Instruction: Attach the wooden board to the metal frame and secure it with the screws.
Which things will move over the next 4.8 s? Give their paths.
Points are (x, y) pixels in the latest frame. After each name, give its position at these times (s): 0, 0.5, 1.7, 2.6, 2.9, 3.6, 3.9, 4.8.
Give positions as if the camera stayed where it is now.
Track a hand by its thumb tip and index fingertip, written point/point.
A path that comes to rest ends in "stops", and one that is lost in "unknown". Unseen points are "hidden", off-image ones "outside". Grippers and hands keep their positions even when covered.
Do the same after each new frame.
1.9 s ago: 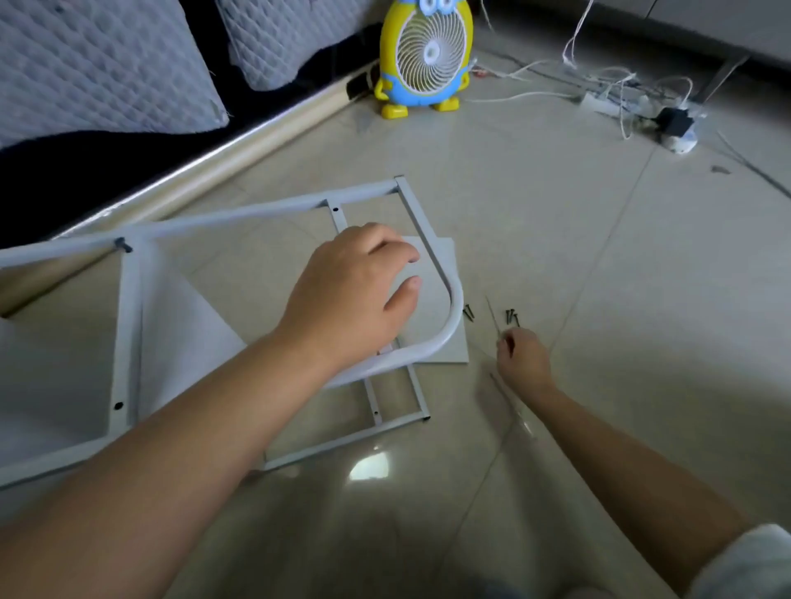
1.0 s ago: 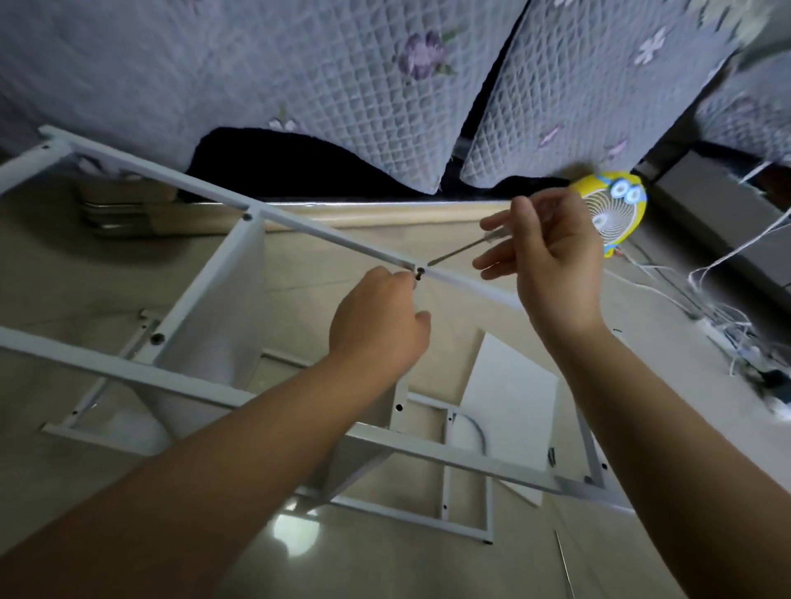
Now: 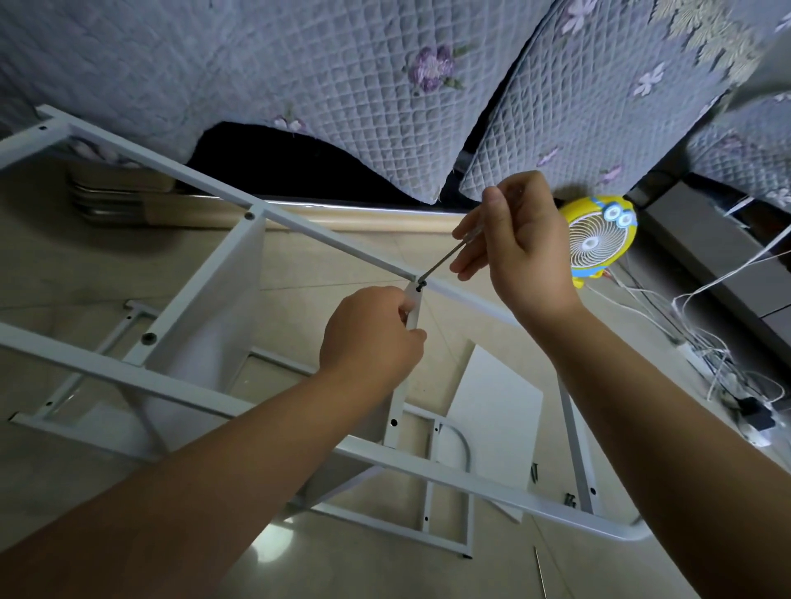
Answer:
clear-handled screwdriver: (470, 238) (463, 231) (471, 233) (466, 233) (463, 234) (457, 232) (454, 226) (466, 230)
left hand: (424, 317)/(412, 299) (426, 317)/(413, 297) (426, 314)/(412, 288) (425, 315)/(416, 304) (426, 314)/(413, 300) (426, 316)/(419, 314) stops
right hand: (486, 184)/(491, 201) (472, 176)/(475, 193) (489, 193)/(482, 203) (485, 193)/(478, 202) (475, 183)/(479, 201) (460, 191)/(465, 206) (455, 202)/(458, 200) (487, 217)/(477, 216)

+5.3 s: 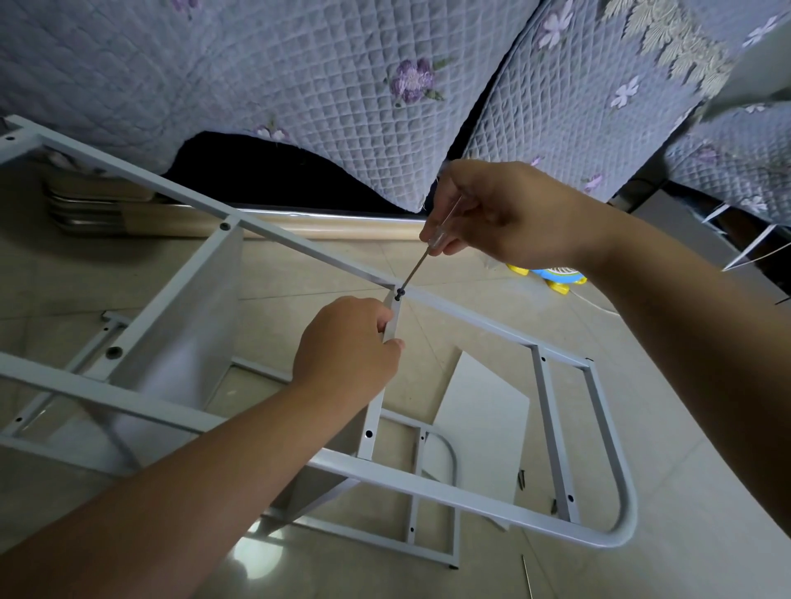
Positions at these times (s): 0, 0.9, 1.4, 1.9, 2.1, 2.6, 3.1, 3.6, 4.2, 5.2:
clear-handled screwdriver: (434, 241) (432, 237) (438, 241) (454, 248) (458, 259) (454, 252) (462, 253) (460, 258) (444, 242) (441, 248)
left hand: (402, 326)/(387, 324) (401, 322)/(394, 320) (402, 323)/(388, 298) (396, 329)/(388, 302) (399, 331)/(389, 303) (398, 339)/(391, 308) (399, 331)/(391, 304) (401, 336)/(391, 312) (413, 347)/(407, 305) (407, 342)/(405, 298)
right hand: (452, 225)/(435, 230) (421, 188)/(467, 209) (449, 200)/(443, 210) (475, 191)/(477, 228) (487, 213)/(475, 227) (449, 209)/(465, 232) (470, 223)/(462, 227) (460, 219)/(478, 253) (442, 212)/(442, 227) (433, 226)/(434, 237)

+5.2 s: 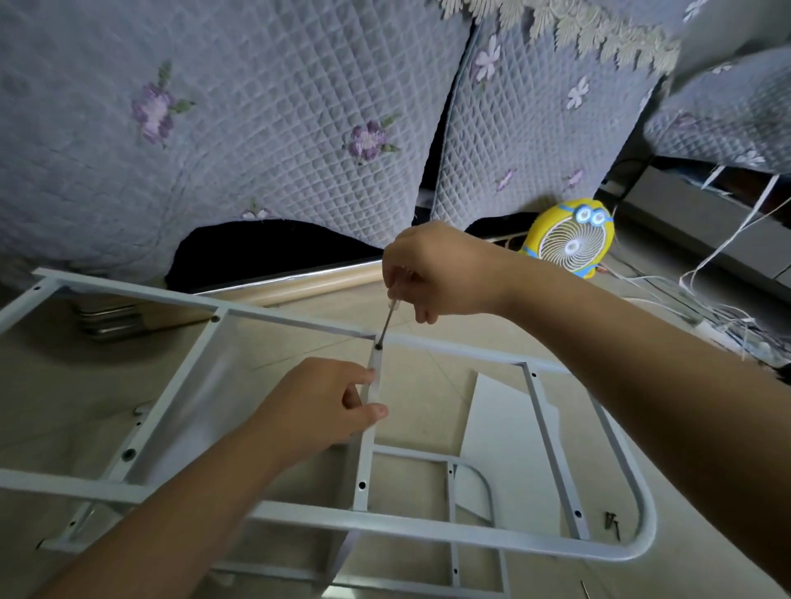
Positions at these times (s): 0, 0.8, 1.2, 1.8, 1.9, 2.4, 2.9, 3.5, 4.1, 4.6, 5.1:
clear-handled screwdriver: (394, 303) (410, 299) (637, 364) outside outside stops
white metal frame with attached boards: (370, 420) (370, 421) (377, 427) (411, 426) (421, 429) (460, 436) (407, 434) (369, 423) (367, 420) (374, 431) (371, 422)
black screw: hidden hidden hidden hidden hidden (608, 524) (637, 517) (454, 382) (378, 473) (375, 485) (376, 473)
left hand: (390, 391)/(384, 347) (390, 392)/(382, 351) (460, 408)/(436, 391) (625, 477)/(620, 485) (625, 469)/(619, 479) (645, 469)/(620, 481) (651, 468)/(637, 483) (405, 410)/(389, 410) (353, 515)/(336, 502) (369, 539)/(345, 508) (360, 515)/(337, 508)
right hand: (387, 282)/(390, 292) (405, 269)/(414, 277) (652, 370)/(636, 351) outside outside (620, 530)/(607, 528) (644, 521)/(631, 507) (466, 379)/(451, 368) (385, 465)/(378, 472) (397, 479)/(391, 490) (389, 471)/(385, 478)

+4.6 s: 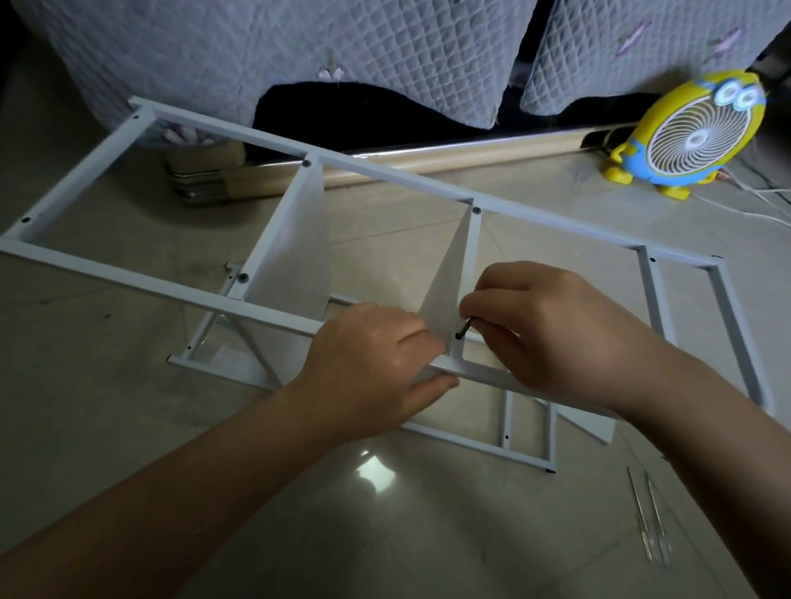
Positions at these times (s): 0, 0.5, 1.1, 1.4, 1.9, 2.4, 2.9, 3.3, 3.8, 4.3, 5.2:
white metal frame with attached boards: (468, 277) (465, 269) (464, 269) (465, 269) (460, 271) (463, 273) (461, 273) (462, 271) (462, 264) (470, 248) (493, 227)
black screw: (465, 327) (465, 318) (460, 319) (460, 322) (464, 322) (464, 322) (464, 323) (465, 326) (469, 297) (472, 266) (472, 266)
left hand: (459, 368)/(432, 346) (449, 350)/(424, 345) (450, 354)/(426, 342) (432, 350)/(422, 335) (444, 352)/(421, 347) (446, 359)/(418, 348) (445, 360)/(417, 349) (444, 366)/(418, 350) (449, 355)/(423, 330) (458, 326)/(428, 318) (639, 342)/(662, 337)
right hand: (491, 320)/(482, 331) (483, 313)/(475, 323) (480, 314)/(471, 327) (486, 316)/(472, 329) (478, 318)/(472, 326) (444, 333)/(483, 343) (455, 321)/(460, 319) (468, 337)/(465, 328) (434, 306)/(477, 327) (518, 330)/(551, 354) (690, 527)/(695, 540)

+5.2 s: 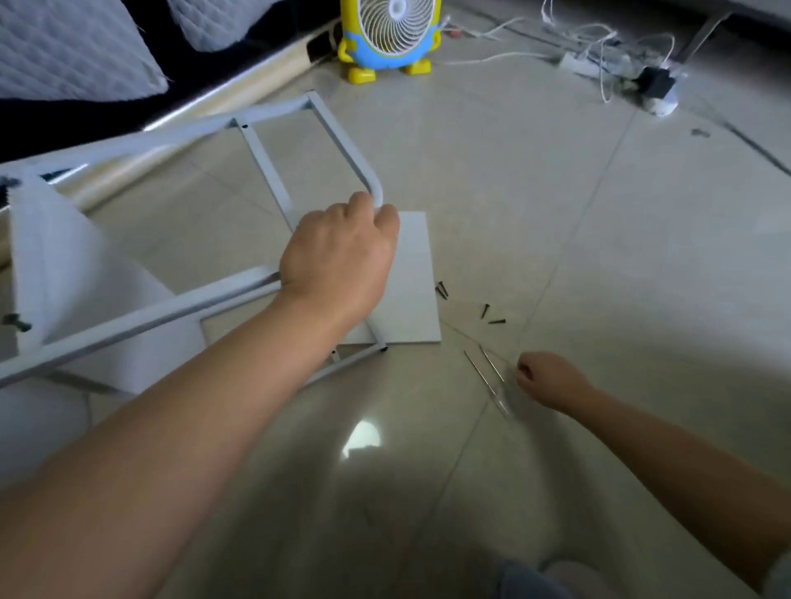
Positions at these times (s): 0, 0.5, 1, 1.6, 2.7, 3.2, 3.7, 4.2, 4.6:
clear-handled screwdriver: (502, 379) (500, 338) (429, 284) (377, 236) outside outside outside outside outside
white metal frame with attached boards: (25, 262) (18, 259) (0, 259) outside outside outside stops
black screw: (16, 322) (16, 322) (16, 322) (16, 322) (16, 322) (13, 324) (13, 323) outside outside
left hand: (337, 272)/(357, 254) (329, 273)/(352, 251) (351, 244)/(354, 235) (258, 202)/(263, 222) outside/(39, 367) (17, 364)/(55, 346) (34, 363)/(58, 349) (22, 360)/(38, 360) (28, 360)/(43, 359)
right hand: (519, 371)/(525, 380) (505, 347)/(507, 355) (446, 293)/(428, 292) (398, 232)/(381, 229) outside outside outside outside outside

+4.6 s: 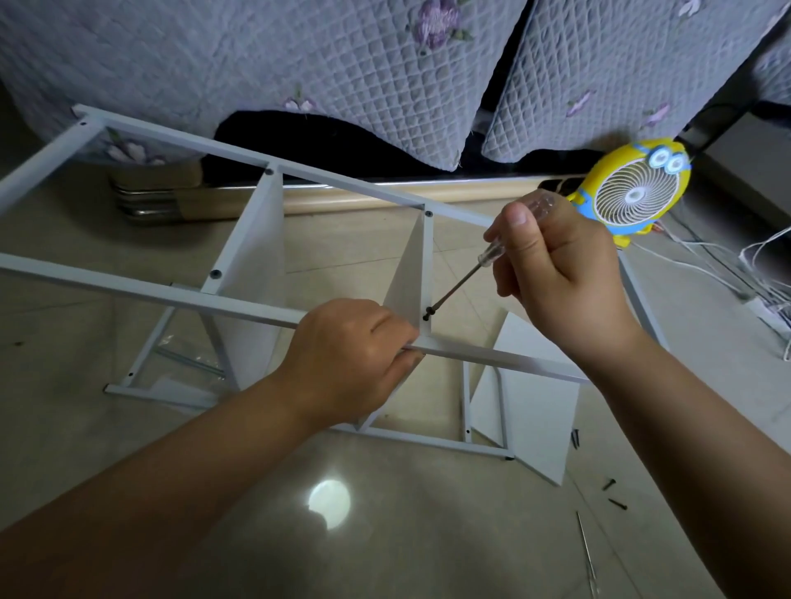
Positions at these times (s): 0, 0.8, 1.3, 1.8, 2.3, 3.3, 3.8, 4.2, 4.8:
clear-handled screwdriver: (488, 256) (478, 238) (477, 244) (480, 240) (468, 242) (487, 249) (487, 262) (461, 253) (480, 254)
left hand: (416, 339)/(398, 336) (415, 339)/(396, 337) (382, 335)/(362, 327) (382, 339)/(358, 336) (377, 340)/(355, 348) (369, 341)/(350, 345) (368, 341)/(343, 348) stops
right hand: (516, 203)/(495, 246) (446, 206)/(464, 181) (492, 180)/(482, 203) (475, 177)/(493, 208) (477, 186)/(480, 196) (471, 209)/(504, 240) (493, 211)/(488, 220) (445, 178)/(467, 212) (481, 211)/(497, 236)

